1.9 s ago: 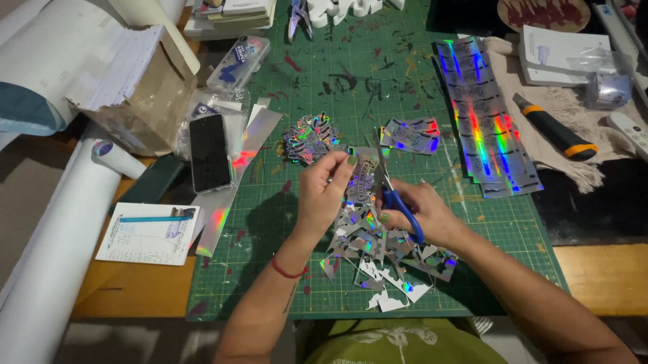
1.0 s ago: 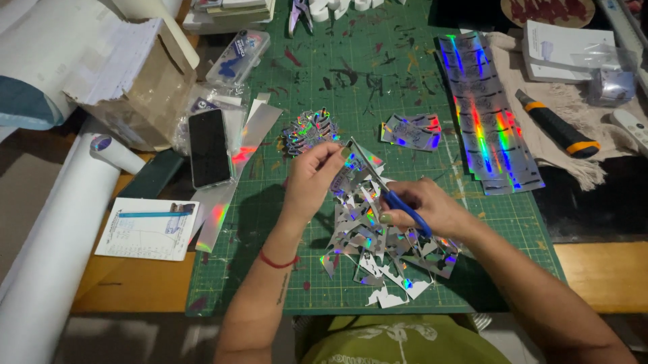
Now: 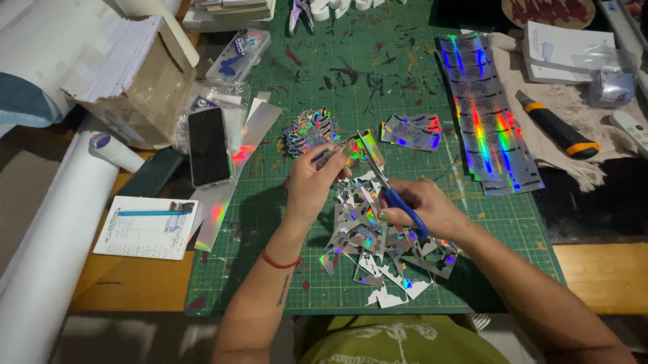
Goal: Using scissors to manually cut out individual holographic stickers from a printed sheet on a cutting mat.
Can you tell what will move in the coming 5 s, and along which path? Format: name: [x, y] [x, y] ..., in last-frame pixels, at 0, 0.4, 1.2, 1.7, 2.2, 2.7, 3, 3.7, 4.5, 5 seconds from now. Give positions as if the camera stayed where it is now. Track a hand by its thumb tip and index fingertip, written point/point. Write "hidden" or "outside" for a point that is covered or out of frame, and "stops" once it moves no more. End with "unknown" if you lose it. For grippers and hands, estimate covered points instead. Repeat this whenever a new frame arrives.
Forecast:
small holographic sticker with black print: [349, 152] [348, 151] [372, 157] [374, 158] [361, 154] [350, 152] [344, 152] [330, 138] [353, 158] [366, 163]
left hand: [349, 151]/[350, 159] [349, 152]/[350, 158] [374, 165]/[378, 176] [375, 167]/[378, 182] [365, 156]/[368, 170] [354, 157]/[350, 178] [354, 152]/[349, 177] [347, 148]/[341, 165] [362, 167]/[354, 182] [373, 169]/[367, 180]
right hand: [376, 216]/[387, 216] [377, 215]/[390, 215] [383, 214]/[378, 209] [375, 211]/[380, 210] [377, 214]/[385, 212] [378, 214]/[387, 214] [376, 216]/[386, 216] [372, 225]/[384, 222] [378, 222]/[378, 216] [385, 220]/[373, 212]

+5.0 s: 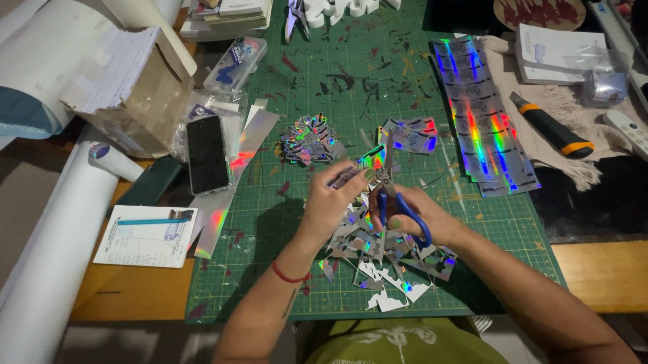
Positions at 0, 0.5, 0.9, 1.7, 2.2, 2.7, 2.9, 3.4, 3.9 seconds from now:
small holographic sticker with black print: [361, 168] [352, 169] [347, 170] [348, 169] [363, 176] [360, 177] stops
left hand: [369, 173]/[363, 184] [359, 175]/[357, 178] [358, 173]/[352, 175] [352, 167]/[351, 179] [372, 174]/[363, 191] [373, 175]/[361, 196] [372, 176]/[358, 196] [369, 174]/[357, 192] [366, 173]/[359, 182]
right hand: [381, 223]/[370, 216] [379, 226]/[380, 219] [382, 227]/[388, 221] [383, 228]/[389, 221] [381, 224]/[374, 216] [389, 232]/[378, 224] [389, 231]/[376, 223] [383, 233]/[382, 222] [386, 227]/[389, 217]

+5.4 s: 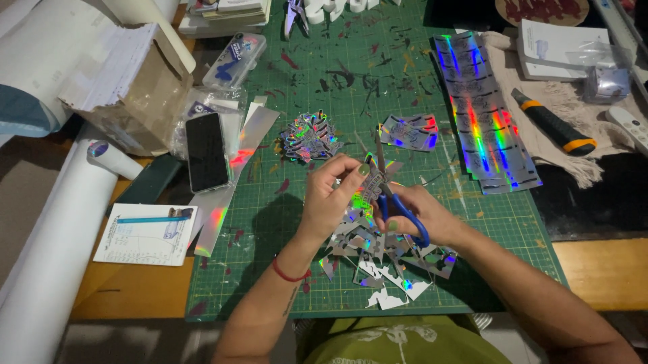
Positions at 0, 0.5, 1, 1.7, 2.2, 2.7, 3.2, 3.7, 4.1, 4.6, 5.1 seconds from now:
small holographic sticker with black print: [367, 188] [368, 188] [366, 188] [357, 189] [367, 189] [359, 190] [351, 191] [348, 191] [353, 190] [361, 185] [361, 184]
left hand: [367, 167]/[367, 179] [366, 169]/[365, 180] [365, 167]/[365, 181] [359, 169]/[356, 180] [368, 171]/[366, 180] [360, 173]/[359, 181] [356, 180]/[353, 183] [354, 176]/[352, 180] [360, 175]/[358, 179] [358, 170]/[360, 171] [360, 168]/[361, 171]
right hand: [378, 226]/[376, 218] [377, 228]/[378, 219] [375, 225]/[377, 214] [380, 229]/[387, 220] [375, 229]/[377, 220] [378, 231]/[383, 223] [387, 232]/[395, 224] [382, 232]/[389, 222] [376, 228]/[381, 219] [374, 218]/[377, 221] [374, 219]/[376, 217]

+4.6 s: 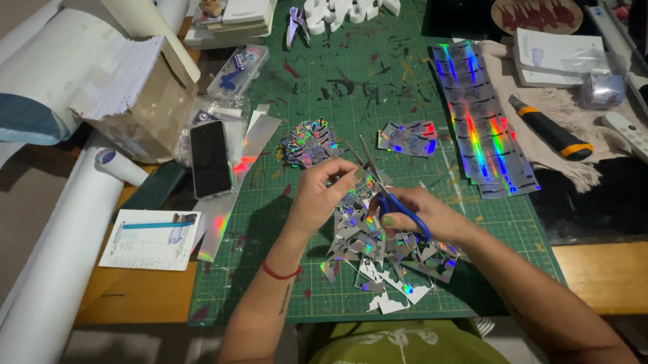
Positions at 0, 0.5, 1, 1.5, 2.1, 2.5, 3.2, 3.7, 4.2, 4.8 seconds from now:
small holographic sticker with black print: [361, 189] [362, 188] [360, 191] [365, 195] [372, 199] [378, 198] [380, 198] [370, 200] [381, 200] [383, 203]
left hand: [359, 175]/[361, 176] [360, 173]/[361, 175] [359, 174]/[361, 176] [365, 179]/[366, 184] [368, 181]/[366, 191] [370, 182]/[366, 193] [370, 182]/[366, 193] [362, 182]/[365, 186] [370, 184]/[371, 193] [371, 186]/[372, 197]
right hand: [374, 221]/[378, 225] [374, 222]/[376, 220] [378, 224]/[375, 214] [375, 228]/[381, 224] [377, 230]/[388, 229] [374, 231]/[386, 230] [376, 230]/[386, 231] [375, 229]/[386, 233] [375, 233]/[388, 227] [378, 236]/[394, 224]

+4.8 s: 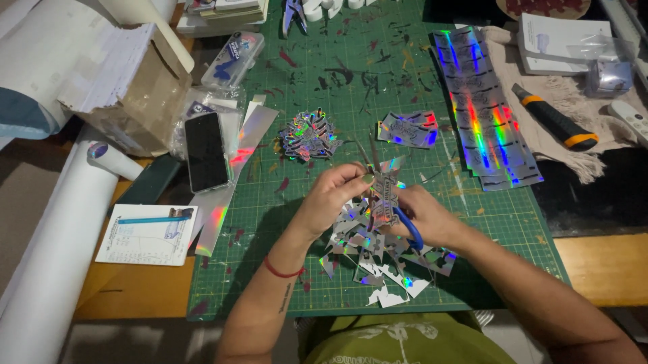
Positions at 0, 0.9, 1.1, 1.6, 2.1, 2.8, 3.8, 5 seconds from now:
blue-handled scissors: [387, 194] [386, 193] [386, 192] [385, 189] [383, 190] [383, 193] [385, 189] [418, 162]
small holographic sticker with black print: [383, 197] [380, 197] [380, 197] [375, 192] [365, 195] [365, 196] [357, 192] [369, 182]
left hand: [370, 180]/[371, 191] [367, 177]/[370, 189] [368, 176]/[367, 187] [368, 167]/[371, 175] [362, 166]/[365, 173] [366, 168]/[367, 174] [361, 169]/[360, 175] [386, 182]/[391, 185]
right hand: [378, 231]/[394, 218] [377, 229]/[392, 217] [377, 223]/[391, 217] [378, 219]/[387, 214] [372, 220]/[384, 217] [372, 222]/[387, 219] [372, 221]/[385, 223] [393, 187]/[395, 179]

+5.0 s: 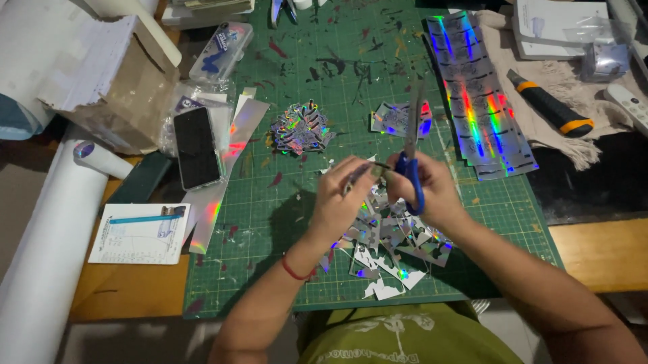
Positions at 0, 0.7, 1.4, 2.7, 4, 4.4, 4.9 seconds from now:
blue-handled scissors: [409, 154] [376, 181] [378, 179] [379, 180] [389, 167] [406, 155] [411, 152]
small holographic sticker with black print: [360, 176] [338, 166] [339, 168] [333, 165] [339, 166] [345, 164] [352, 167]
left hand: [377, 175]/[383, 178] [354, 155]/[361, 167] [360, 164]/[368, 176] [350, 156]/[359, 171] [356, 167]/[359, 177] [365, 166]/[363, 174] [367, 184]/[361, 184]
right hand: [384, 180]/[386, 171] [363, 211]/[363, 199] [362, 209]/[366, 200] [361, 210]/[369, 207] [370, 196]/[373, 194] [381, 181]/[379, 173] [384, 177]/[387, 179]

